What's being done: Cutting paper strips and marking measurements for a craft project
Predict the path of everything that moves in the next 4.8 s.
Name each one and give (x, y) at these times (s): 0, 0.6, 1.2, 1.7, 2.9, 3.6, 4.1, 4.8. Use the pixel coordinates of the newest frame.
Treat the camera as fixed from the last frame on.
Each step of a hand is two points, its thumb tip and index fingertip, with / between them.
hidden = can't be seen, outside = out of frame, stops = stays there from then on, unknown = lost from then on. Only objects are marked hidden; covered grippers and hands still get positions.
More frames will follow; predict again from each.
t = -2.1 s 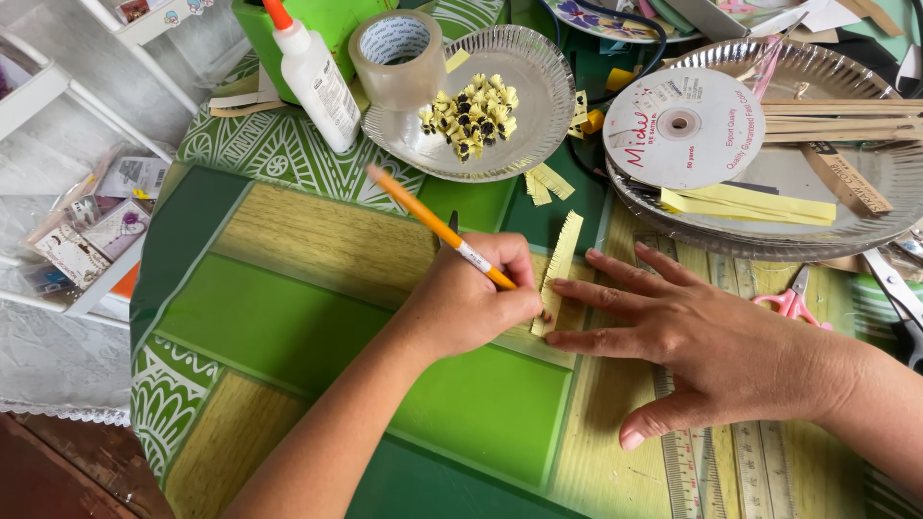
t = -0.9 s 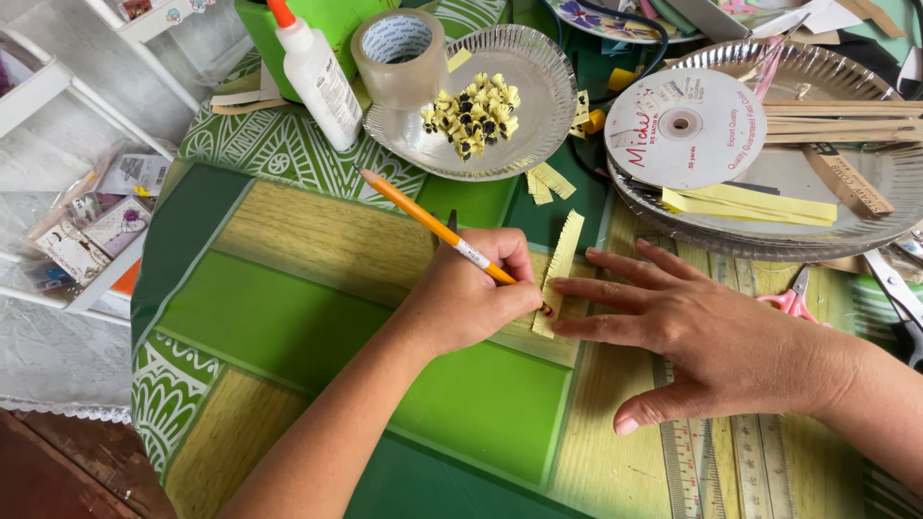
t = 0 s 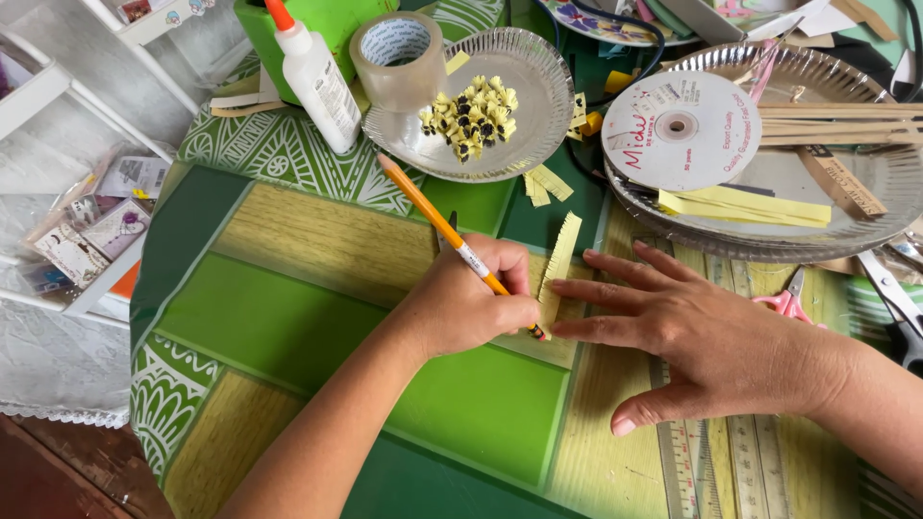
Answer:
orange pencil: (461, 247) (437, 242) (454, 255) (452, 253) (460, 256) (398, 253) (506, 334) (522, 330)
fringed yellow paper strip: (557, 274) (555, 280) (554, 279) (555, 279) (554, 305) stops
left hand: (526, 312)/(510, 312) (524, 287)/(511, 290) (536, 282)/(524, 290) (533, 284)/(524, 291) (534, 306)/(522, 306) (489, 216)/(494, 220) (531, 276)/(553, 272) (519, 293)/(551, 273)
right hand: (606, 436)/(547, 333) (616, 427)/(550, 329) (619, 434)/(551, 338) (617, 431)/(553, 341) (621, 434)/(552, 347) (624, 436)/(550, 357) (601, 409)/(549, 309) (614, 432)/(543, 357)

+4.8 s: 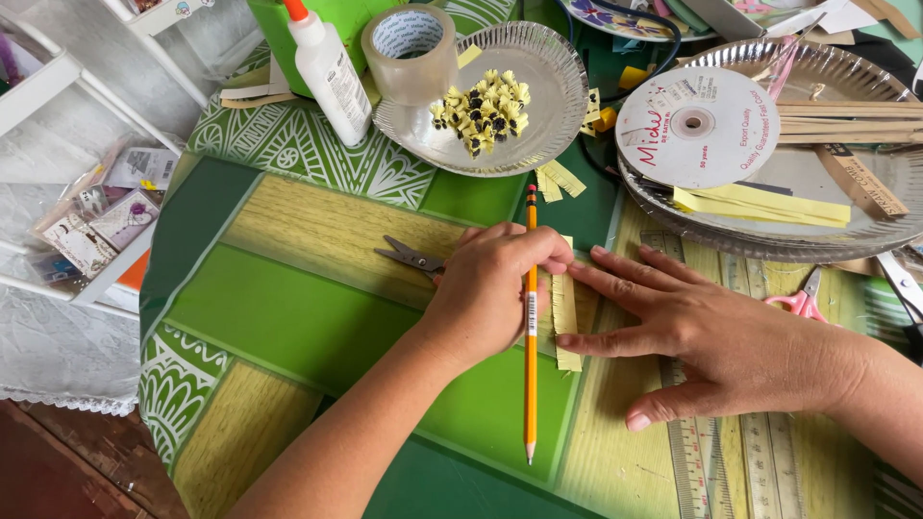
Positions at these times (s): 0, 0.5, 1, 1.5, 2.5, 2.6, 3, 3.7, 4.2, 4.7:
orange pencil: (531, 323) (531, 325) (501, 333) (466, 259) (465, 248) (466, 247) (463, 250) (558, 225) (505, 225) (488, 211)
fringed yellow paper strip: (565, 303) (562, 306) (578, 264) (574, 257) (517, 180) (517, 175) (512, 163) (573, 184) (573, 184) (601, 176)
left hand: (528, 286)/(561, 266) (565, 299)/(561, 267) (550, 263)/(541, 275) (478, 223)/(479, 203) (471, 205)/(482, 181) (471, 206)/(483, 180) (471, 208)/(483, 179) (555, 244)/(533, 261) (495, 246)/(497, 203) (484, 209)/(483, 205)
right hand: (623, 426)/(552, 350) (616, 397)/(561, 307) (607, 366)/(576, 269) (599, 363)/(582, 275) (526, 353)/(529, 249) (504, 344)/(513, 240) (502, 324)/(514, 216) (652, 461)/(636, 336) (634, 448)/(608, 331) (581, 291)/(590, 201)

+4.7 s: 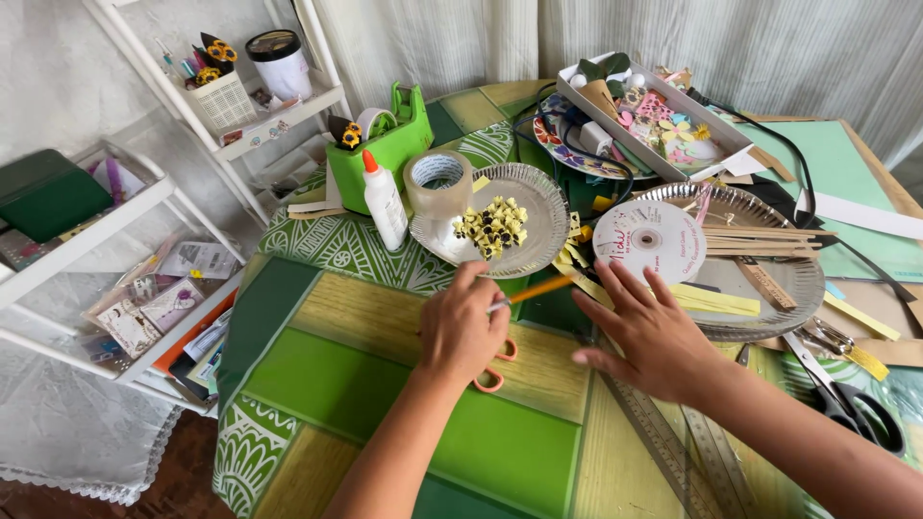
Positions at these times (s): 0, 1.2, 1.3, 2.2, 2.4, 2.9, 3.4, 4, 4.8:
orange pencil: (500, 304) (502, 308) (504, 310) (549, 358) stops
fringed yellow paper strip: (581, 281) (551, 273) (572, 278) stops
black paper strip: (701, 287) (701, 287) (701, 287) hidden hidden hidden (708, 267) (713, 267) (702, 270)
left hand: (498, 303)/(496, 300) (497, 303)/(500, 278) (499, 304)/(504, 281) (523, 367)/(534, 346) (517, 376)/(533, 359) (517, 375)/(536, 359) (522, 377)/(541, 361) (529, 369)/(541, 356) (527, 371)/(540, 363)
right hand: (573, 364)/(574, 295) (542, 363)/(545, 298) (559, 384)/(562, 316) (704, 295)/(688, 273) (710, 305)/(688, 272) (709, 308)/(709, 301) (738, 269)/(734, 253) (761, 274)/(750, 207) (754, 243)/(736, 219)

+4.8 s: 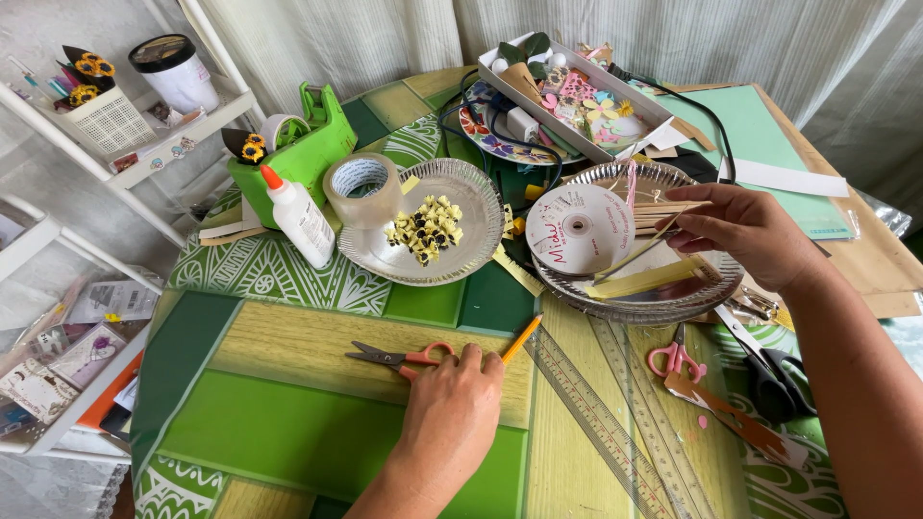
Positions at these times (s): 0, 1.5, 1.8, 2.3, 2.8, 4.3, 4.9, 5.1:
black paper strip: (637, 252) (620, 271) (624, 270) (621, 268) (636, 261) (641, 260) (630, 265) (626, 265)
bunch of yellow paper strips: (645, 278) (629, 286) (632, 283) (631, 275) (627, 281) stops
left hand: (473, 380)/(486, 370) (474, 383)/(487, 369) (472, 385)/(485, 376) (488, 366)/(485, 357) (475, 324)/(455, 298) (468, 332)/(462, 309) (473, 338)/(467, 316) (481, 341)/(475, 320)
right hand: (682, 221)/(663, 197) (678, 266)/(651, 275) (694, 276)/(666, 288) (675, 251)/(641, 257) (647, 262)/(626, 252) (667, 259)/(627, 258) (648, 249)/(642, 247) (656, 275)/(629, 257)

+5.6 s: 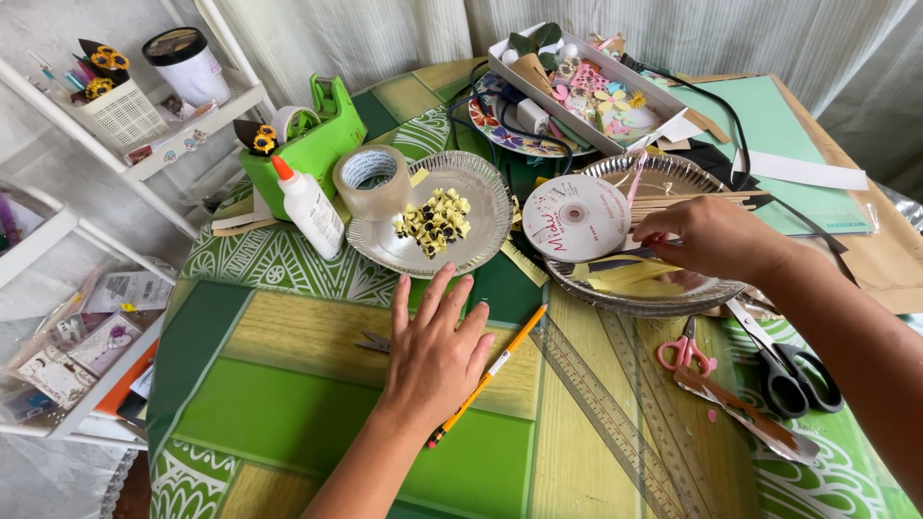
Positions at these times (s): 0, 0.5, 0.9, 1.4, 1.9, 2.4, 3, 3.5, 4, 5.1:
plain yellow paper strip: hidden (635, 274) (630, 279) (589, 386) (520, 348) (519, 376) (518, 379) (554, 391) (548, 373) (549, 376)
clear plastic ruler: (603, 409) (603, 409) (603, 409) (603, 409) (603, 409) (579, 439) (580, 448) (590, 443) (576, 437) (580, 420)
bunch of yellow paper strips: (630, 274) (629, 284) (648, 286) stops
left hand: (489, 333)/(484, 312) (508, 356)/(485, 345) (492, 386)/(476, 380) (578, 395)/(570, 342) (516, 362)/(524, 360) (522, 374)/(528, 359) (520, 366)/(527, 354) (541, 388)/(541, 372) (554, 390)/(545, 358) (544, 384)/(546, 348)
right hand: (648, 248)/(638, 241) (667, 260)/(657, 272) (653, 272)/(657, 295) (606, 391)/(631, 400) (628, 431)/(590, 395) (581, 451)/(551, 389) (583, 463)/(552, 420) (590, 458)/(581, 424) (592, 435)/(587, 413) (590, 436)/(561, 331)

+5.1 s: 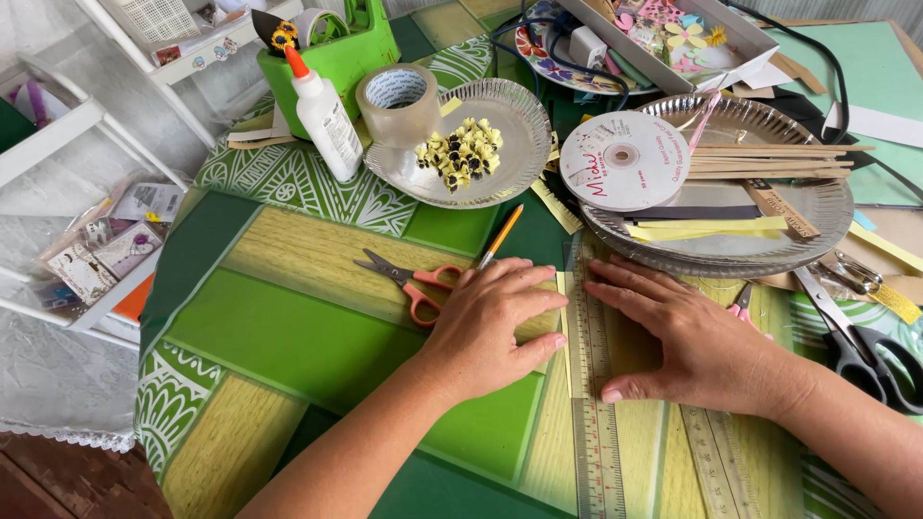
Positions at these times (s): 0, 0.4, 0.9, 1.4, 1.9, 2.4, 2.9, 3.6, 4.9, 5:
left hand: (557, 339)/(564, 300) (554, 333)/(564, 300) (554, 327)/(562, 296) (562, 334)/(563, 296) (569, 345)/(559, 288) (564, 343)/(564, 286) (563, 343)/(563, 286) (564, 343)/(562, 287) (564, 311)/(558, 256) (518, 266)/(516, 229)

